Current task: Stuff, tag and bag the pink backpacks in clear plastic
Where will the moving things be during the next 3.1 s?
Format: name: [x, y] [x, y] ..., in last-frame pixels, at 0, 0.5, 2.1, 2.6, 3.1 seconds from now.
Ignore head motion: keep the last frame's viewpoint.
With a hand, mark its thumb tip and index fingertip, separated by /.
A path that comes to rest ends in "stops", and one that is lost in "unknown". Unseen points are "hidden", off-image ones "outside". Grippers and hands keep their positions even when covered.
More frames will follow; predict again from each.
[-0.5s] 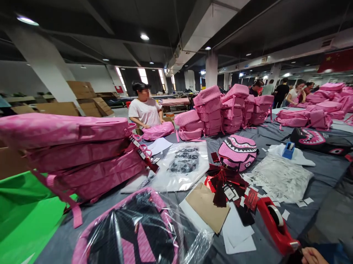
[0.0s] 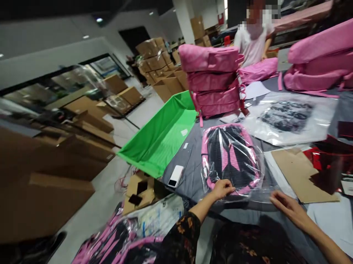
left hand: [235, 189]/[231, 191] [236, 189]/[233, 190] [215, 187]/[214, 190] [215, 187]/[215, 191] [218, 185]/[217, 188]
right hand: [270, 198]/[273, 205] [244, 181]/[244, 176] unknown

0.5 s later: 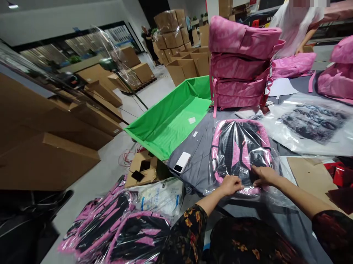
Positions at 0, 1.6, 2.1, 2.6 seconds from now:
left hand: [243, 188]/[240, 189] [221, 182]/[220, 185] [222, 182]/[221, 186] [225, 181]/[224, 184]

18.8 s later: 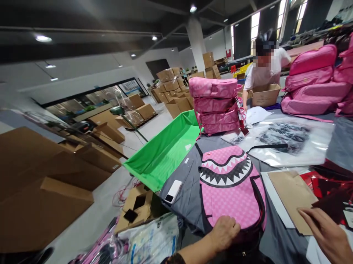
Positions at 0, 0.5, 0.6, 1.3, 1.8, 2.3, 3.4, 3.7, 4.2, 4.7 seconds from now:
pink shark-mouth backpack: [232, 191] [233, 192] [233, 192] [228, 190] [226, 184] [248, 177] [233, 200] [228, 191] [229, 180] [227, 175]
white tissue paper sheet: hidden [332, 258] [332, 258] [332, 258] [332, 258] hidden hidden hidden [333, 260] outside
left hand: [237, 233]/[235, 231] [243, 237]/[239, 233] [242, 237]/[240, 233] [239, 240]/[237, 242] [260, 235]/[254, 233] [270, 138]/[269, 148] [224, 161]/[212, 174] [219, 153]/[203, 163] [222, 133]/[216, 132] unknown
right hand: [295, 219]/[291, 215] [244, 234]/[254, 247] [245, 233]/[255, 250] [259, 187]/[261, 191] [261, 219]/[255, 213] unknown

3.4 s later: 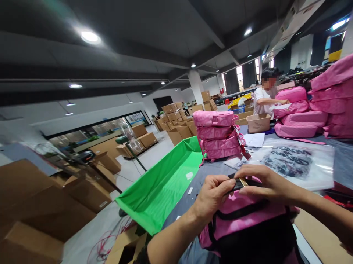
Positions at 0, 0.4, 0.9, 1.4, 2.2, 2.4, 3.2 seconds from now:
pink shark-mouth backpack: [251, 224] [244, 214] [242, 203] [240, 199] stops
white tissue paper sheet: hidden hidden outside outside outside outside [232, 172]
left hand: [238, 177]/[228, 192] [232, 172]/[218, 183] [230, 156]/[223, 155] unknown
right hand: [241, 189]/[236, 184] [291, 187]/[278, 179] outside outside outside outside/[312, 256] unknown

